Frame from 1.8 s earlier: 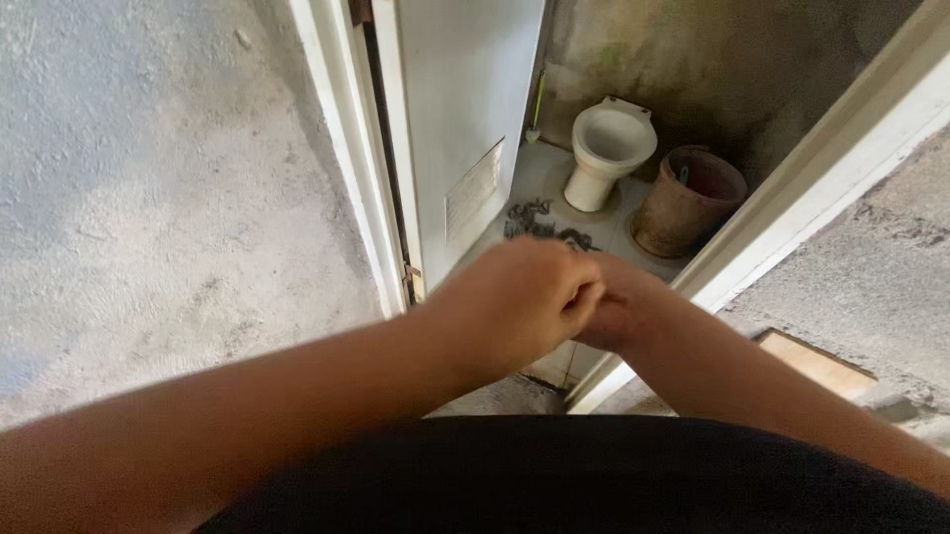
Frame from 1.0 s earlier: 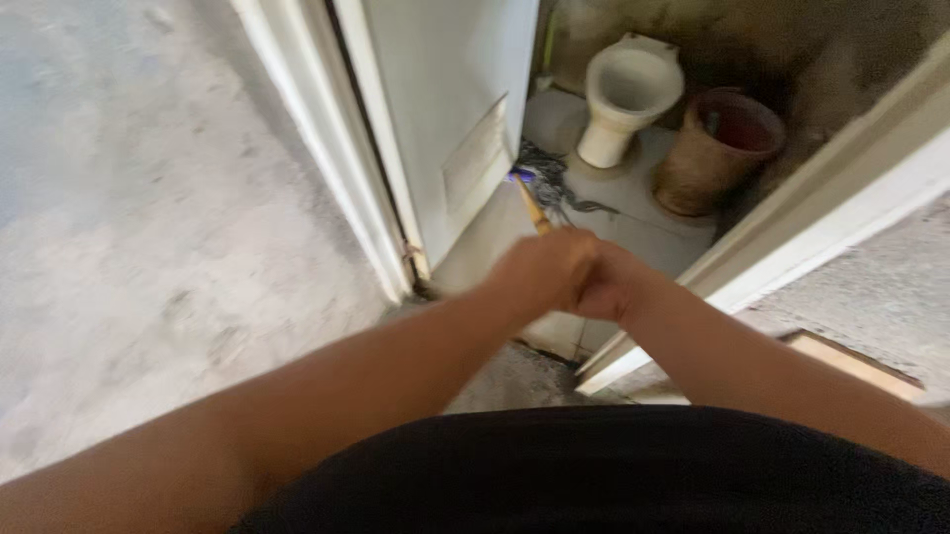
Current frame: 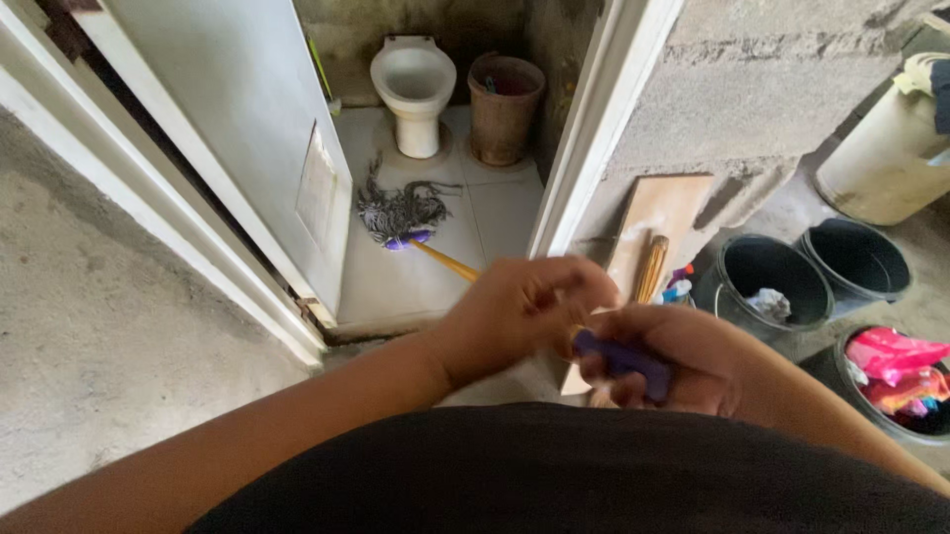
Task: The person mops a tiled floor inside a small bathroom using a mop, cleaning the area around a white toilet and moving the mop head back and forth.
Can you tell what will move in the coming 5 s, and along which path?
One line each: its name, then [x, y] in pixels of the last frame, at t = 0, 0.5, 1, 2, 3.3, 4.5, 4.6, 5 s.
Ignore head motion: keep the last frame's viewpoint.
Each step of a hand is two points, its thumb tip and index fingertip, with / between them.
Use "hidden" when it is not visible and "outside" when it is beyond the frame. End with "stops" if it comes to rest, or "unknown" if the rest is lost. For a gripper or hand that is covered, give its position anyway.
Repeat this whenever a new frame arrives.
string mop with yellow handle: [442, 258] [482, 244] [599, 325] [612, 319] [419, 268] [393, 250] [380, 264] [391, 285]
left hand: [602, 305]/[615, 303] [503, 309]/[523, 267] [786, 392]/[752, 379] [801, 368]/[755, 372] [473, 334]/[462, 277] [409, 359]/[409, 297] [418, 359]/[417, 292] [484, 339]/[471, 281]
right hand: [598, 312]/[575, 335] [526, 332]/[532, 328] [926, 437]/[827, 359] [893, 390]/[848, 355] [474, 312]/[467, 283] [470, 304]/[472, 300] [466, 319]/[470, 314] [502, 345]/[510, 337]

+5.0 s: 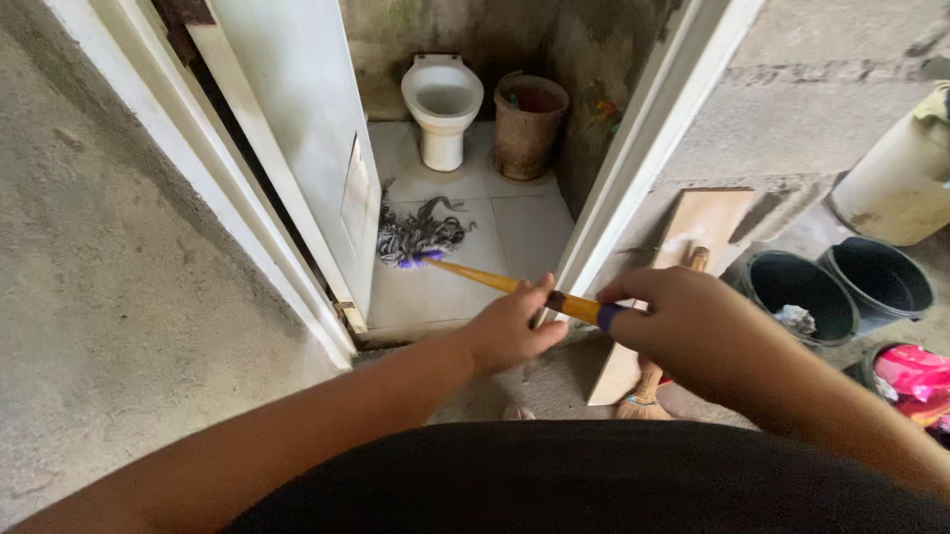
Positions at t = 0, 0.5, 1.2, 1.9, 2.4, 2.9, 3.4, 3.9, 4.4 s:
string mop with yellow handle: [478, 276] [428, 157] [445, 133] [434, 137] [451, 172] [476, 192] [503, 214] [582, 293] [552, 272]
left hand: [561, 329]/[539, 276] [441, 256]/[435, 240] [444, 203]/[444, 202] [436, 211]/[439, 202] [540, 227]/[554, 195] [559, 255]/[554, 249] [557, 305]/[580, 279] [750, 409]/[766, 396] [620, 368]/[615, 358]
right hand: [614, 324]/[607, 320] [480, 184]/[485, 182] [507, 165]/[506, 167] [483, 170]/[476, 171] [565, 211]/[567, 215] [559, 228]/[572, 243] [569, 303]/[561, 297] [807, 414]/[817, 418] [654, 408]/[626, 374]

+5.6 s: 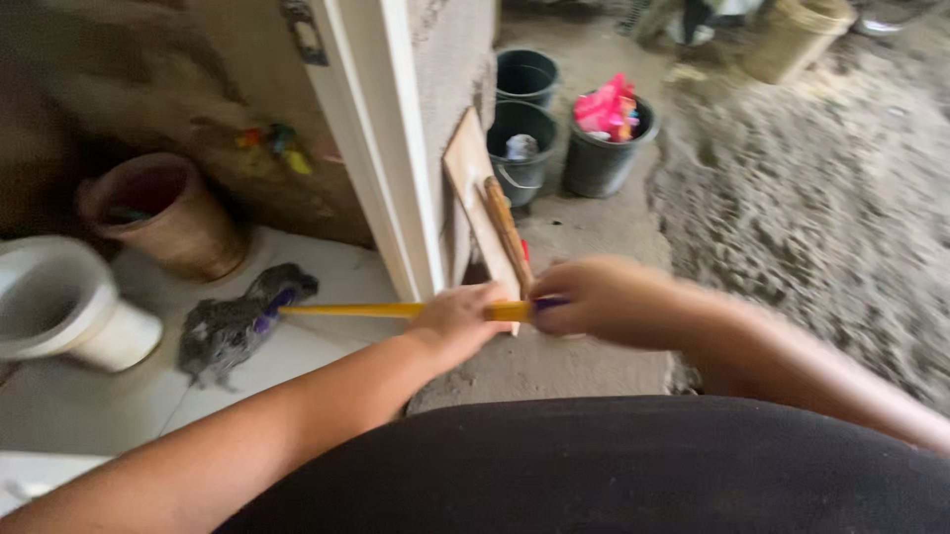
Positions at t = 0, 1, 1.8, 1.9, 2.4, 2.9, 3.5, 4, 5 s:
string mop with yellow handle: [359, 310] [335, 289] [394, 319] [392, 326] [370, 332] [319, 288] [380, 335] [280, 333] [294, 405]
left hand: [513, 324]/[507, 311] [476, 327]/[469, 327] [533, 380]/[530, 374] [523, 392]/[523, 387] [538, 374]/[528, 361] [397, 346]/[399, 303] [571, 351]/[563, 327] [388, 333]/[385, 329] [435, 335]/[429, 327]
right hand: [536, 326]/[533, 320] [487, 337]/[487, 331] [563, 394]/[554, 382] [546, 419]/[534, 393] [572, 387]/[556, 368] [457, 335]/[446, 318] [846, 300]/[836, 283] [476, 317]/[476, 308] [560, 247]/[559, 246]

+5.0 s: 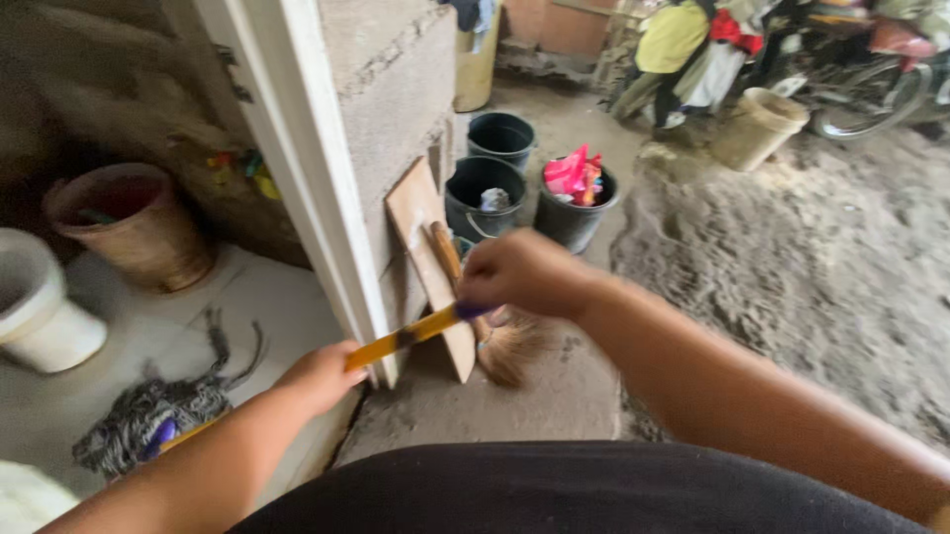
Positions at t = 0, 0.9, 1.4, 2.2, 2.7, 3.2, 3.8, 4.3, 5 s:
string mop with yellow handle: [186, 435] [279, 456] [267, 484] [324, 481] [347, 428] [109, 427] [60, 385] outside [95, 389]
left hand: [365, 371]/[362, 362] [399, 392]/[394, 389] [424, 447]/[413, 423] [447, 451]/[435, 438] [515, 355]/[499, 352] [264, 402]/[249, 377] [224, 332]/[192, 303] [141, 428]/[100, 410] [207, 385]/[171, 353]
right hand: [458, 295]/[463, 295] [499, 334]/[503, 334] [470, 457]/[456, 436] [497, 462]/[472, 442] [565, 325]/[559, 314] [263, 390]/[266, 376] [243, 288]/[244, 281] [86, 320]/[86, 315] [296, 306]/[283, 293]

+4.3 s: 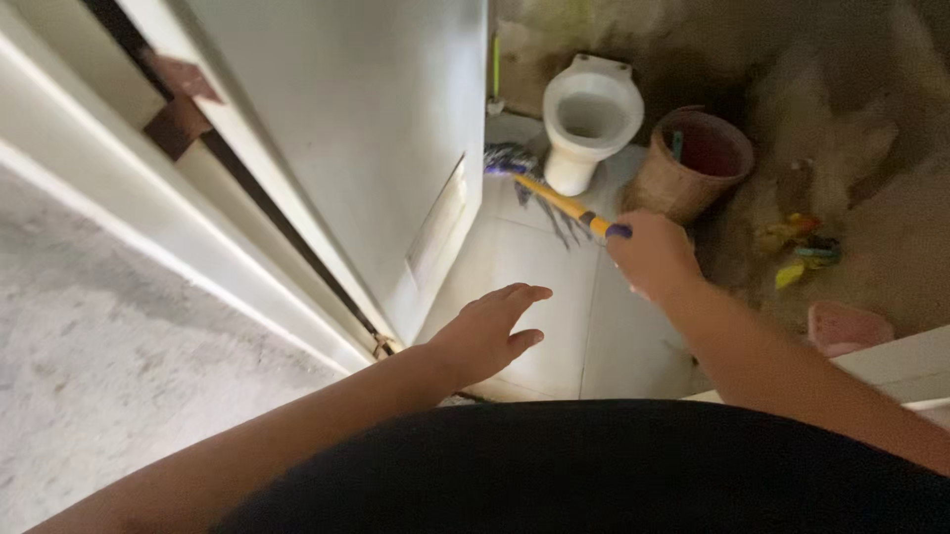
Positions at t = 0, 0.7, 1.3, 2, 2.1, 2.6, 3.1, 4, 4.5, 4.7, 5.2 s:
string mop with yellow handle: [552, 197] [563, 287] [538, 193] [543, 277] [541, 264] [546, 182] [559, 277] [522, 259] [572, 381] [541, 354] outside
left hand: [539, 336]/[545, 294] [585, 373]/[604, 325] [501, 341]/[510, 299] [571, 362]/[592, 322] [560, 352]/[577, 312] [503, 343]/[513, 305] [573, 371]/[587, 333] [532, 374]/[550, 332] [646, 509]/[642, 497] [583, 441]/[577, 427] outside
right hand: [614, 242]/[615, 233] [707, 463]/[707, 423] [589, 254]/[594, 248] [647, 446]/[648, 431] [649, 406]/[652, 386] [605, 237]/[610, 239] [664, 439]/[674, 400] [599, 402]/[594, 371] outside outside outside

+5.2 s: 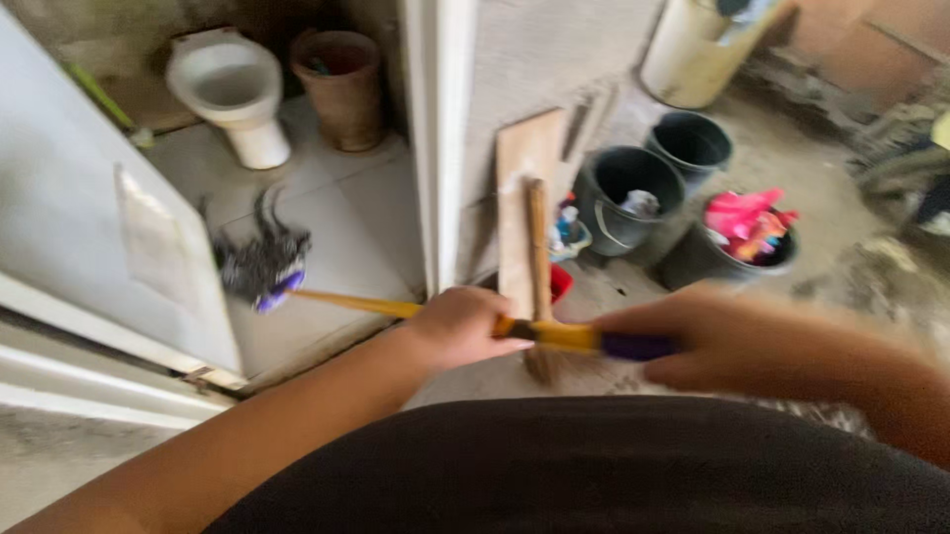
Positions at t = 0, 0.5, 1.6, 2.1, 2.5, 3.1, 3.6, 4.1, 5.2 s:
string mop with yellow handle: [371, 304] [447, 372] [452, 269] [328, 168] [336, 149] [347, 158] [443, 271] [430, 258] [345, 184]
left hand: [530, 350]/[509, 335] [603, 389]/[580, 388] [581, 327]/[564, 314] [411, 236]/[415, 220] [563, 286]/[578, 289] [417, 249]/[421, 240] [580, 389]/[572, 371] [516, 335]/[513, 323] [430, 273]/[428, 257]
right hand: [646, 383]/[596, 331] [731, 412]/[713, 380] [682, 317]/[679, 323] [405, 227]/[409, 227] [710, 337]/[720, 329] [407, 243]/[416, 243] [655, 423]/[657, 415] [545, 346]/[557, 348] [424, 266]/[437, 266]

